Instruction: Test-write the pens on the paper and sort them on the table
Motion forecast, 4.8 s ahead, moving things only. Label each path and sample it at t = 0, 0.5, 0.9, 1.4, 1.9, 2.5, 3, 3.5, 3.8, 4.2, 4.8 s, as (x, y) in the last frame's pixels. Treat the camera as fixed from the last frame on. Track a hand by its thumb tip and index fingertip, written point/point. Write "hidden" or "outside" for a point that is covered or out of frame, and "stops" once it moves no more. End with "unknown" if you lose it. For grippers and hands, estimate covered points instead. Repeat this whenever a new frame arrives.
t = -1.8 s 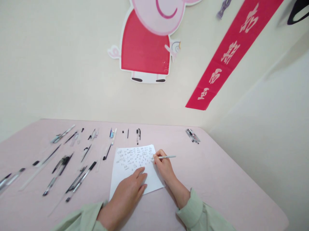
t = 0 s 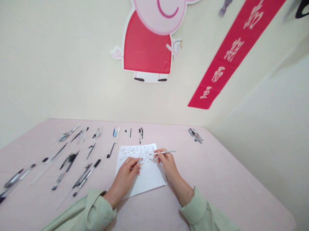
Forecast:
slim pale blue pen: (165, 152) (162, 154) (156, 157) (157, 157) (159, 158) (151, 155) (151, 160) (197, 143) (204, 139) (201, 135) (201, 135)
translucent blue pen cap: (140, 161) (141, 161) (141, 164) (143, 166) (144, 167) (135, 159) (135, 158) hidden hidden hidden hidden
left hand: (140, 163)/(144, 162) (142, 163)/(145, 163) (143, 165)/(146, 166) (145, 167)/(146, 171) (146, 168)/(145, 172) (140, 159)/(138, 160) (142, 159)/(139, 163) (138, 158)/(141, 159) (140, 158)/(142, 160) stops
right hand: (158, 152)/(156, 153) (156, 154)/(156, 156) (151, 158)/(153, 160) (152, 158)/(153, 160) (152, 158)/(154, 160) (159, 154)/(158, 155) (162, 169)/(159, 166) (198, 150)/(194, 149) (208, 147)/(205, 145) (205, 142)/(203, 141) (203, 144)/(203, 143)

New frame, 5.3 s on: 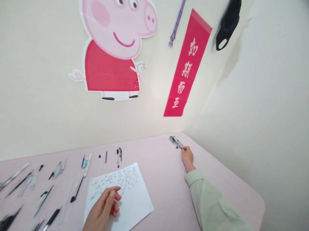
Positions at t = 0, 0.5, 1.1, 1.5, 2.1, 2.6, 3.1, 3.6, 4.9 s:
thin black ink refill: (121, 155) (121, 155) (120, 155) (126, 153) (99, 188) (103, 190) (99, 189) (111, 176) (115, 182)
left hand: (116, 191)/(120, 191) (116, 192)/(122, 194) (121, 198)/(125, 203) (121, 198)/(124, 203) (104, 187)/(111, 189) (108, 186)/(114, 191) (105, 186)/(112, 183) (106, 191)/(111, 185) (100, 186)/(104, 180)

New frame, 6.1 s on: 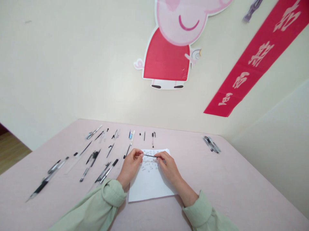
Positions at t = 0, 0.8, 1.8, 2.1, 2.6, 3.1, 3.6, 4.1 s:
thin black ink refill: (150, 156) (150, 156) (151, 157) (150, 157) (148, 159) (148, 160) (146, 153) (143, 152)
clear pen barrel with black grip: (153, 140) (153, 140) (153, 140) (153, 140) (153, 140) (153, 139) (167, 157) (170, 163)
left hand: (144, 154)/(143, 155) (145, 156)/(144, 156) (146, 155)/(145, 155) (146, 153)/(147, 153) (146, 152)/(147, 154) (146, 152)/(148, 154) (139, 150)/(141, 149) (138, 150)/(140, 148)
right hand: (160, 159)/(154, 157) (160, 159)/(154, 158) (158, 160)/(153, 158) (156, 161)/(151, 158) (157, 157)/(154, 157) (152, 143)/(153, 142) (171, 159)/(171, 159) (175, 167)/(175, 167)

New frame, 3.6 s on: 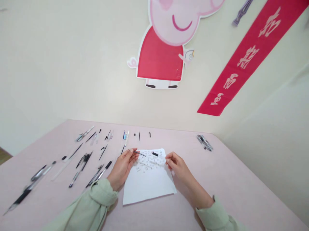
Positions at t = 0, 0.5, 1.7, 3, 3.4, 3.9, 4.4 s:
thin black ink refill: (140, 153) (138, 153) (155, 164) (153, 163) (152, 164) (152, 163) hidden
clear pen barrel with black grip: (162, 157) (164, 163) (159, 165) (155, 164) (155, 165) (155, 165) (152, 166)
left hand: (133, 151)/(135, 150) (132, 151)/(134, 149) (148, 161)/(151, 159) (144, 157)/(148, 157) (143, 156)/(147, 157) (143, 156)/(147, 156) (146, 159)/(149, 160)
right hand: (166, 159)/(166, 159) (170, 167)/(169, 167) (163, 168)/(164, 169) (165, 166)/(163, 175) (163, 167)/(162, 176) (161, 171)/(163, 178) (160, 172)/(160, 181)

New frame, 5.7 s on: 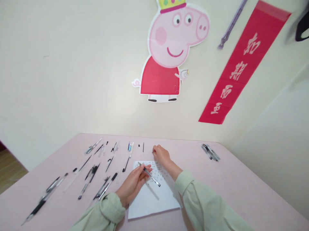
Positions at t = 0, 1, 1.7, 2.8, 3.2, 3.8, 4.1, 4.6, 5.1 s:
clear pen barrel with black grip: (150, 175) (151, 182) (142, 181) (166, 167) (172, 166) (176, 163) (174, 163) (173, 166) (155, 168)
clear pen cap with black clip: (154, 149) (140, 165) hidden hidden hidden hidden hidden hidden hidden
white paper sheet with scribbles: (153, 189) (153, 189) (153, 189) (153, 186) (154, 185) (159, 178) stops
left hand: (145, 164)/(149, 167) (148, 167)/(150, 173) (141, 165)/(145, 168) (153, 187)/(154, 191) (155, 190)/(157, 194) (149, 183)/(150, 188) (151, 185)/(153, 191) (154, 188)/(156, 194) (155, 190)/(155, 195)
right hand: (155, 151)/(153, 151) (149, 175)/(146, 174) (142, 186)/(138, 168) (162, 161)/(158, 159) (170, 164)/(169, 161) (174, 160)/(174, 156) (173, 162)/(172, 155) (174, 163)/(171, 154) (149, 166)/(147, 165)

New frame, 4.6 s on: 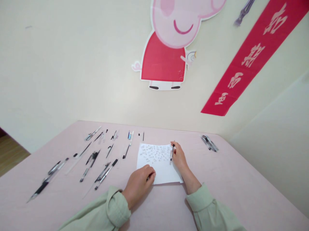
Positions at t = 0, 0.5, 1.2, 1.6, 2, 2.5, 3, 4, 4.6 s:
clear pen barrel with black grip: (172, 154) (155, 155) stops
left hand: (153, 174)/(154, 179) (154, 176)/(154, 180) (156, 181)/(154, 186) stops
right hand: (173, 152)/(171, 143) (149, 153)/(147, 153) (147, 157)/(148, 159) stops

